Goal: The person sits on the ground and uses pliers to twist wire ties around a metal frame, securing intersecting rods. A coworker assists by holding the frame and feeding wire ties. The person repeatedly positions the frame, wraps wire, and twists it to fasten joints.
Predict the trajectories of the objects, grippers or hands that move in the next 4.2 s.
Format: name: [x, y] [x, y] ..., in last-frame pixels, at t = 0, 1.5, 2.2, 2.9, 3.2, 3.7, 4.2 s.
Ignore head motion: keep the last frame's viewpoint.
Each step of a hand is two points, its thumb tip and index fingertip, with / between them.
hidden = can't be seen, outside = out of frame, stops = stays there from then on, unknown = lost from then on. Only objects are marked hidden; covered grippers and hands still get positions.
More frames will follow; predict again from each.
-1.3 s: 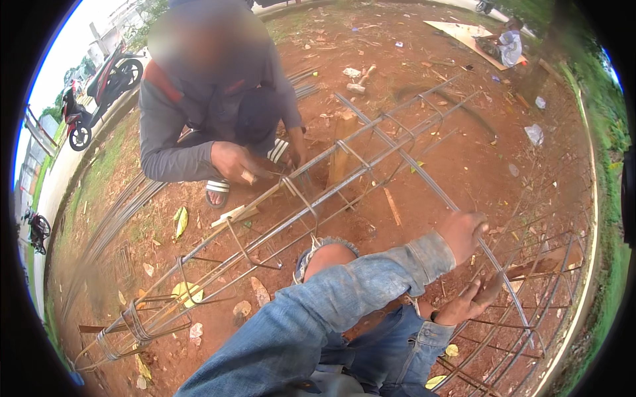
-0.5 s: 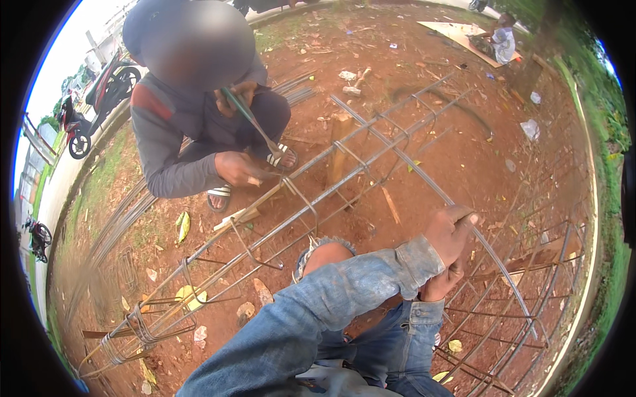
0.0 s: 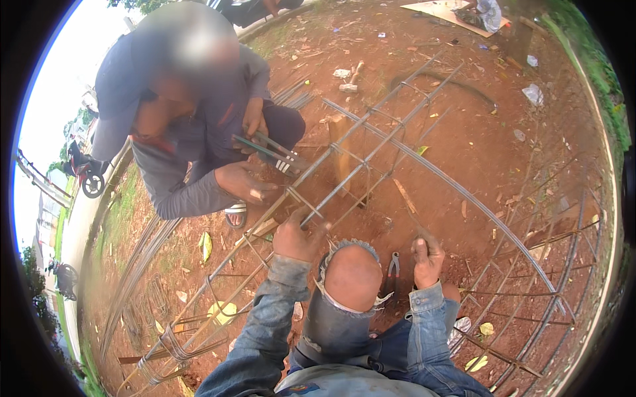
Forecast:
thin wire tie: [417, 226] [323, 221] [325, 213] stops
left hand: [325, 227]/[306, 212] [324, 221]/[307, 218] [326, 220]/[300, 198] [324, 219]/[319, 210] stops
right hand: [420, 240]/[415, 237] [330, 220]/[325, 219] [331, 210]/[326, 207] [326, 224]/[318, 213] [332, 224]/[323, 216] [325, 227]/[320, 215] [324, 224]/[321, 216]

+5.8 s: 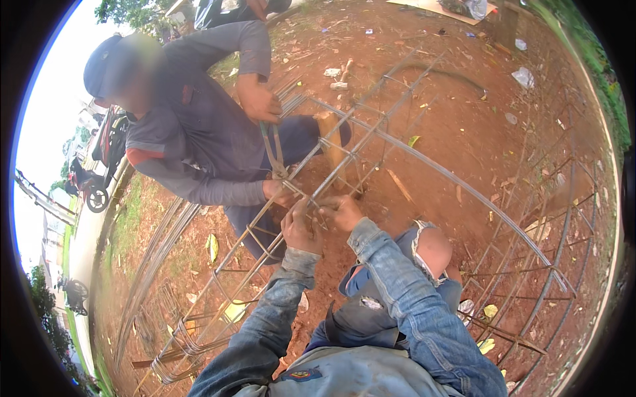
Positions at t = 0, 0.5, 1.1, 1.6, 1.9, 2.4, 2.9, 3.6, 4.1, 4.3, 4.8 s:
left hand: [313, 217]/[301, 195] [319, 218]/[309, 196] [320, 224]/[321, 204] [324, 218]/[321, 201] [316, 208]/[315, 199] [314, 208]/[314, 201] [314, 204]/[313, 198] [304, 208]/[304, 202] [315, 224]/[315, 214] [321, 242]/[320, 236] [326, 210]/[337, 213]
right hand: [321, 211]/[317, 204] [327, 211]/[326, 207] [331, 213]/[327, 204] [329, 195]/[332, 191] [329, 194]/[331, 190] [327, 195]/[336, 203] [326, 219]/[327, 220] [404, 211]/[405, 208] [385, 284]/[391, 278] [391, 281]/[394, 273] [392, 202]/[381, 187]

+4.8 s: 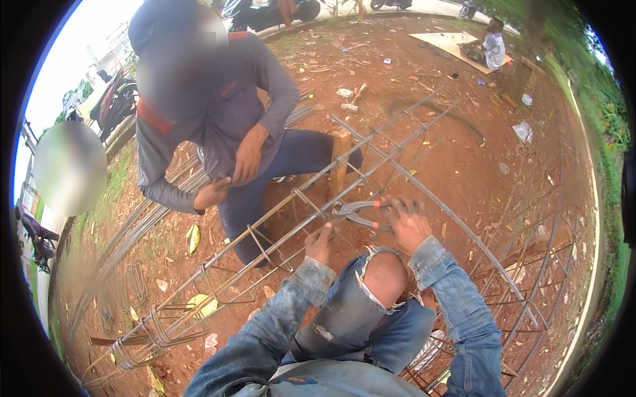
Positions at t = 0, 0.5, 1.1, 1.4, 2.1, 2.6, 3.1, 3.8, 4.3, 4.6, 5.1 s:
pliers with orange and black handles: [364, 213] [362, 209] [356, 201] [356, 207] [372, 225] [373, 207] [372, 203] [367, 242] [367, 242] [364, 240] [367, 222]
left hand: [328, 223]/[337, 228] [339, 224]/[343, 233] [339, 227]/[340, 238] [335, 233]/[338, 242] [354, 201]/[367, 209] [336, 228]/[332, 229] [337, 223]/[337, 233] [335, 226]/[338, 225] [335, 229]/[337, 224] [356, 251]/[345, 239] [378, 226]/[371, 208]
right hand: [392, 227]/[384, 211] [381, 216]/[378, 198] [386, 196]/[372, 187] [391, 202]/[377, 192] [403, 249]/[398, 214] [408, 207]/[402, 194] [404, 200]/[401, 190] [387, 260]/[395, 266] [384, 264]/[392, 268] [384, 261]/[388, 262] [383, 236]/[388, 210]

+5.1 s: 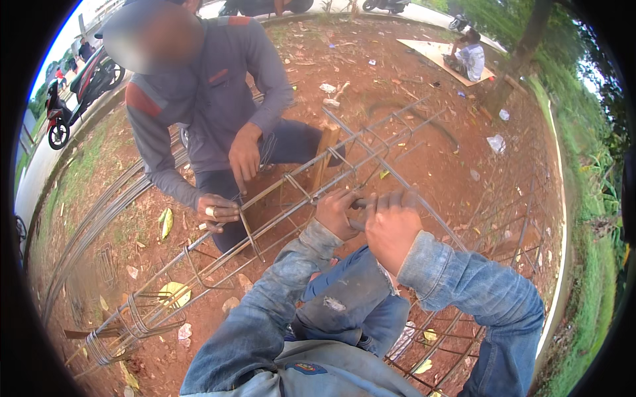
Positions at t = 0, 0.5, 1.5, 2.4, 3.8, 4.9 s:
pliers with orange and black handles: [358, 210] [335, 221] [351, 232] [350, 210] [341, 169] hidden
left hand: [366, 216]/[360, 198] [344, 217]/[339, 210] [363, 222]/[358, 214] [382, 245]/[386, 208] [355, 184]/[356, 163] [367, 204]/[353, 155]
right hand: [375, 223]/[380, 200] [347, 255]/[355, 241] [345, 252]/[348, 252] [392, 233]/[387, 222] [348, 186]/[336, 167] [373, 182]/[372, 169]

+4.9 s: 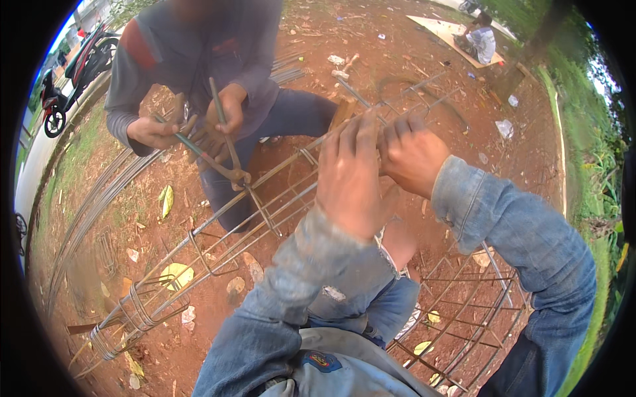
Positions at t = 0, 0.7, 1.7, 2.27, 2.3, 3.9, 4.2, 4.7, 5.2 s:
pliers with orange and black handles: hidden hidden [371, 182] [426, 186] [430, 183] hidden hidden hidden hidden
left hand: [388, 187]/[377, 132] [381, 166]/[364, 124] [270, 176]/[268, 163] [378, 180]/[383, 187] [387, 183]/[391, 193] [354, 360]/[352, 362] [314, 339]/[317, 344] [303, 322]/[311, 330] [295, 326]/[299, 336]
right hand: [393, 161]/[391, 147] [367, 165]/[358, 141] [389, 195]/[392, 199] [468, 206]/[465, 185] [471, 206]/[469, 185] [366, 382]/[365, 358] [320, 374]/[316, 372] [319, 361]/[313, 359] [305, 368]/[296, 372]

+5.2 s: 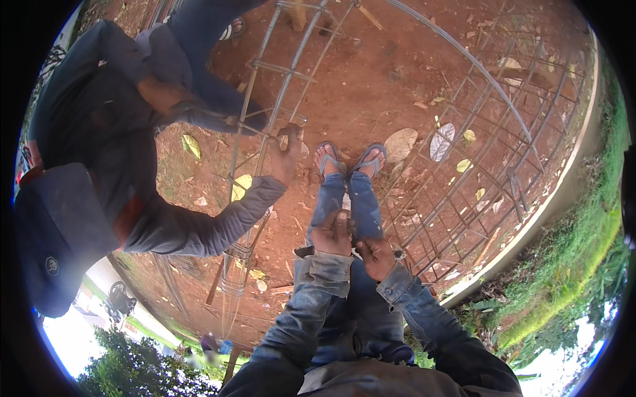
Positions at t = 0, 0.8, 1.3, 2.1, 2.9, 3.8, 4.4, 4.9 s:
left hand: [344, 214]/[350, 216] [350, 220]/[354, 220] [378, 173]/[379, 175] [361, 201]/[369, 187] [291, 196]/[290, 193] [280, 130]/[261, 127] [277, 120]/[270, 118] [272, 126]/[260, 119]
right hand: [361, 239]/[356, 241] [363, 254]/[357, 249] [376, 202]/[371, 197] [414, 152]/[412, 143] [413, 155]/[411, 148] [355, 140]/[354, 132] [304, 104]/[301, 96] [272, 117]/[266, 113]

